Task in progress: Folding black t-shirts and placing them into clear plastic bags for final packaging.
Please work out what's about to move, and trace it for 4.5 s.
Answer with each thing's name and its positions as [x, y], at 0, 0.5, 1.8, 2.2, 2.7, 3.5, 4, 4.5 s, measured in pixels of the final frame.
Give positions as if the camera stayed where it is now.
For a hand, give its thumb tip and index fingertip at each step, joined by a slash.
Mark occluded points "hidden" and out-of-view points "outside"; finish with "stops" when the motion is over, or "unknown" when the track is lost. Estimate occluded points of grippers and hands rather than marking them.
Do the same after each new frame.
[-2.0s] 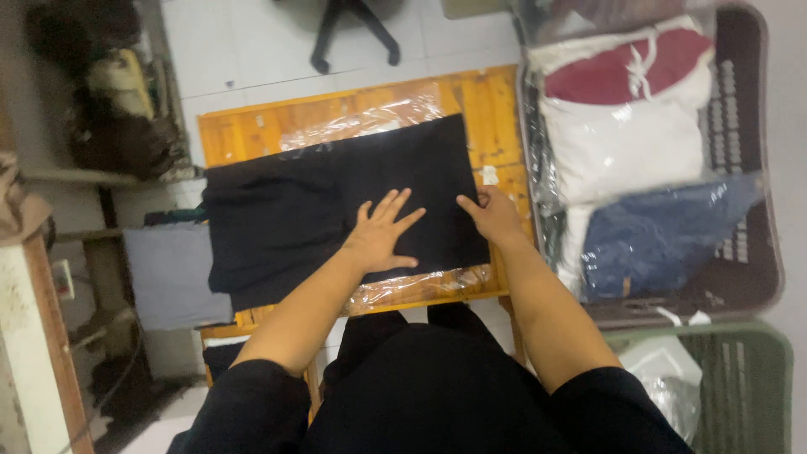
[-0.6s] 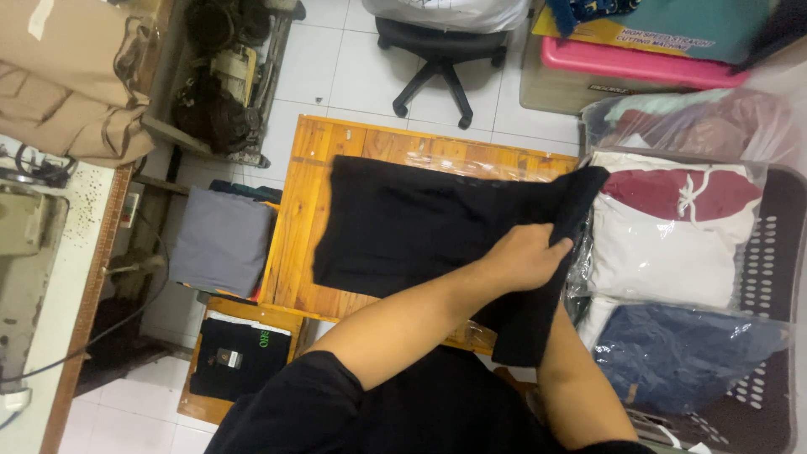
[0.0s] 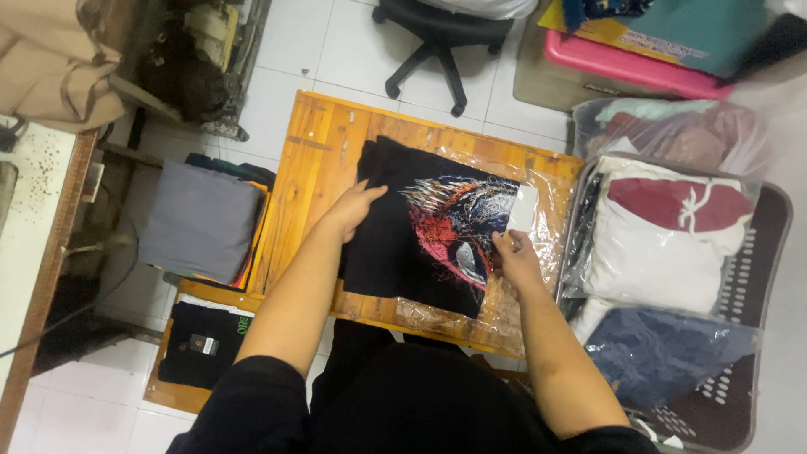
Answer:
black t-shirt with colorful print: [429, 230] [426, 228] [332, 222] [317, 223] [393, 192] [388, 213] [387, 209] [392, 196]
clear plastic bag with white label: [494, 246] [494, 246] [494, 246] [485, 208] [477, 222] [449, 197] stops
left hand: [381, 186]/[377, 181] [355, 198]/[348, 196] [340, 198]/[363, 204] [303, 198]/[335, 203] [316, 190]/[353, 198] [318, 269]/[328, 254] [345, 202]/[338, 206] [387, 224]/[395, 174]
right hand: [492, 233]/[512, 232] [483, 237]/[492, 243] [303, 306]/[281, 265] [433, 233]/[452, 208] [488, 212]/[453, 208] [429, 206]/[445, 208] [431, 204]/[449, 201] [377, 176]/[424, 164]

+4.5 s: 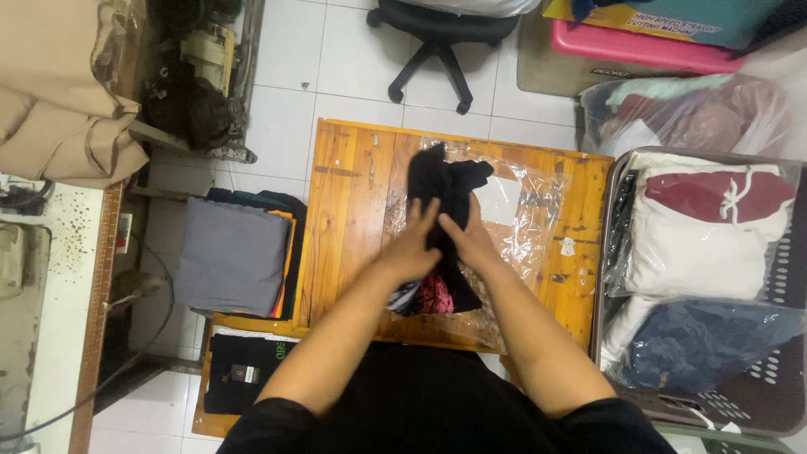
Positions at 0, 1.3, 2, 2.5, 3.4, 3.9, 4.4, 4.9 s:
black t-shirt with colorful print: [439, 227] [611, 265] [555, 310] [530, 291] [512, 246] [491, 218] [477, 224] [477, 216]
clear plastic bag with white label: [498, 233] [497, 245] [529, 227] [546, 234] [547, 197] [506, 209] [495, 227] [492, 220]
left hand: [436, 256]/[437, 203] [465, 304]/[460, 290] [497, 257]/[498, 251] [547, 272]/[551, 263] [471, 224]/[474, 218] [470, 289]/[466, 269] [457, 300]/[431, 267] [466, 306]/[444, 283]
right hand: [427, 213]/[465, 190] [632, 249]/[644, 232] [580, 327]/[559, 286] [535, 280]/[529, 251] [522, 224]/[542, 186] [498, 190]/[523, 170] [475, 207]/[501, 180] [511, 205]/[526, 179]

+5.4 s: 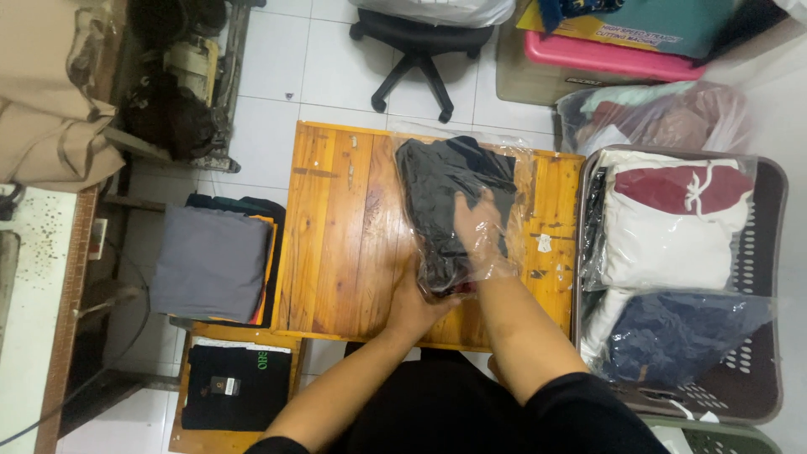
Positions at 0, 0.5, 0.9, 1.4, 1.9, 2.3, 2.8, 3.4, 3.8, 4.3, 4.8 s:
left hand: [465, 298]/[418, 253] [412, 280]/[414, 283] [409, 269]/[402, 269] [404, 262]/[388, 235] [413, 264]/[415, 239] [404, 283]/[409, 251] [410, 291]/[393, 249] [408, 291]/[385, 257] [421, 292]/[391, 260] [414, 300]/[393, 256] [391, 290]/[387, 259]
right hand: [460, 195]/[483, 192] [494, 224]/[503, 210] [459, 201]/[488, 181] [421, 189]/[430, 158] [401, 186]/[408, 165] [435, 191]/[461, 165] [435, 277]/[456, 230] [477, 290]/[490, 253] [466, 290]/[458, 257] [475, 269]/[461, 236] [408, 279]/[396, 250]

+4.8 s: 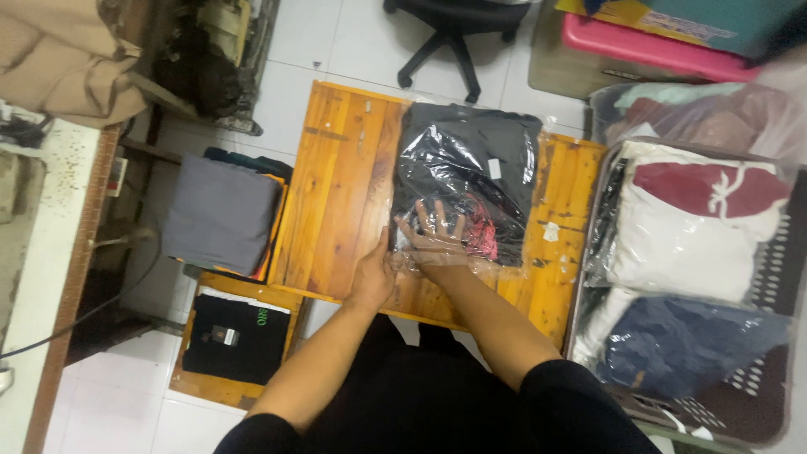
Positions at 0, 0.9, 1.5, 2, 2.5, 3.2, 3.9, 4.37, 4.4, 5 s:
black t-shirt with colorful print: [467, 184] [464, 195] [464, 195] [464, 195] [458, 224] [461, 223] [484, 222] [511, 233] [516, 233] [736, 382]
clear plastic bag with white label: [467, 187] [465, 199] [462, 206] [460, 220] [459, 226] [462, 224] [489, 225] [520, 238] [526, 239] [740, 384]
left hand: [387, 258]/[386, 227] [380, 272]/[402, 244] [385, 261]/[375, 239] [371, 281]/[393, 265] [377, 261]/[382, 262] [384, 261]/[370, 252] [429, 249]/[433, 244] [483, 230]/[502, 232] [488, 223]/[509, 231] [614, 355]/[644, 320]
right hand: [406, 251]/[397, 220] [471, 298]/[483, 269] [514, 296]/[529, 285] [522, 315]/[513, 287] [508, 300]/[502, 302] [512, 294]/[519, 303] [532, 293]/[538, 280] [552, 295]/[555, 273] [560, 295]/[562, 274] outside

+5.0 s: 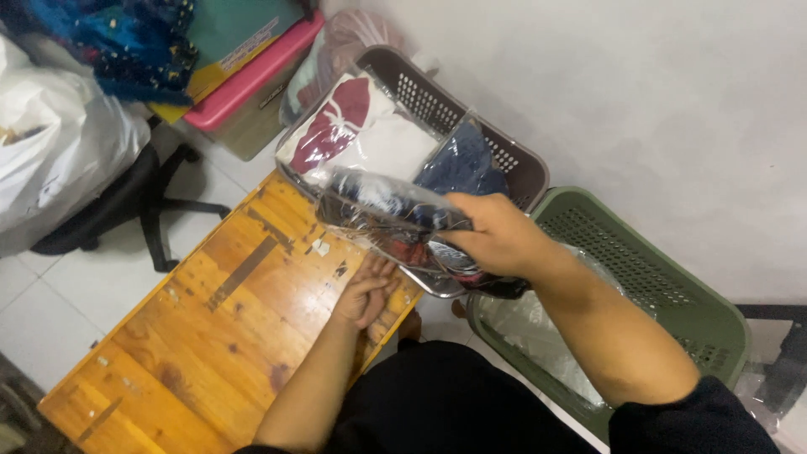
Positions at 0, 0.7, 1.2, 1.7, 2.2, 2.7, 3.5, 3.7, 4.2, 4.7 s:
black t-shirt with colorful print: [410, 233] [460, 184] [491, 74] [466, 180] [467, 179] [459, 185] stops
clear plastic bag with white label: [410, 233] [458, 187] [485, 80] [464, 182] [466, 181] [458, 186] stops
clear plastic bag: hidden hidden hidden hidden hidden hidden [543, 307] [540, 307] [538, 307] [571, 283]
left hand: [391, 284]/[384, 240] [430, 226]/[413, 230] [439, 164]/[436, 166] [428, 210]/[416, 216] [420, 229]/[383, 218] [433, 240]/[415, 215] [434, 276]/[428, 230] [431, 277]/[432, 233] [435, 274]/[434, 244] [433, 266]/[433, 248]
right hand: [447, 237]/[427, 220] [495, 150]/[491, 142] [560, 100]/[556, 69] [431, 241]/[434, 212] [462, 238]/[468, 227] [464, 238]/[461, 231] [525, 290]/[527, 291] [501, 285]/[506, 269] [508, 293]/[507, 291] [562, 265]/[553, 249]

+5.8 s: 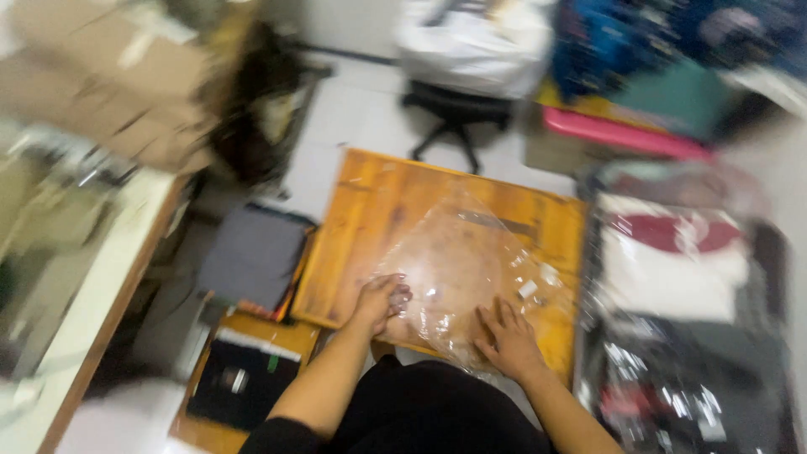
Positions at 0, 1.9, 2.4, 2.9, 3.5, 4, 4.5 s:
clear plastic bag: [456, 277] [468, 216] stops
black t-shirt with green lettering: hidden [198, 399] [151, 338] [388, 229] [488, 262] [495, 268] [499, 246]
left hand: [399, 277]/[403, 277] [214, 410]/[219, 412] [151, 339]/[145, 332] [325, 233]/[340, 199] [448, 240]/[450, 227] [438, 263]/[431, 247] [455, 274]/[450, 260]

